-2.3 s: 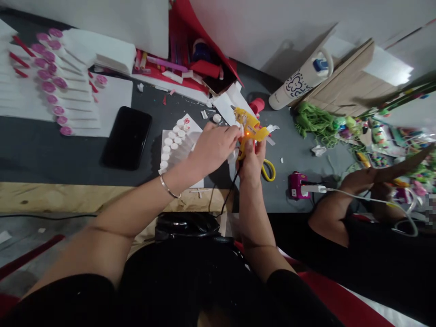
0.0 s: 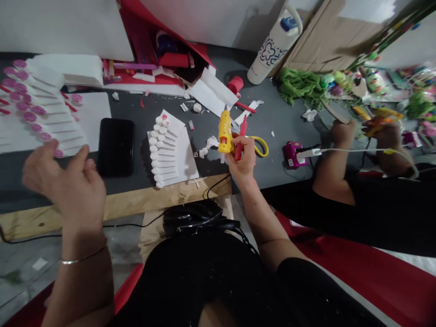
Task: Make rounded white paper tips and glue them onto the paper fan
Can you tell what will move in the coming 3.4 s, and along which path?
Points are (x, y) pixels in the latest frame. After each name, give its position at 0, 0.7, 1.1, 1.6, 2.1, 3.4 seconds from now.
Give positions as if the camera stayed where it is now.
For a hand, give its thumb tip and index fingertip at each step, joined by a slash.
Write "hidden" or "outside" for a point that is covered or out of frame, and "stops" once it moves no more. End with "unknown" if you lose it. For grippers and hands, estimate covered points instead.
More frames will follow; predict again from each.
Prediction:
yellow hot glue gun: (225, 134) (223, 135) (227, 133) (213, 141) (207, 136) (207, 136)
pink-red marker pen: (240, 138) (236, 137) (240, 134) (225, 139) (217, 128) (192, 146)
white paper fan with rounded white tips: (171, 151) (171, 151) (171, 151) (171, 151) (172, 155) (178, 158)
crumpled white paper strip: (208, 146) (208, 146) (170, 154) (105, 168) (82, 176) (82, 176)
left hand: (95, 163)/(103, 152) (148, 154)/(155, 156) (208, 156)/(211, 154) (95, 164)/(98, 159) (171, 137)/(155, 120) (182, 141)/(173, 120)
right hand: (222, 151)/(231, 144) (222, 151)/(228, 142) (227, 148)/(231, 141) (218, 152)/(217, 146) (203, 146)/(208, 134) (189, 147)/(184, 144)

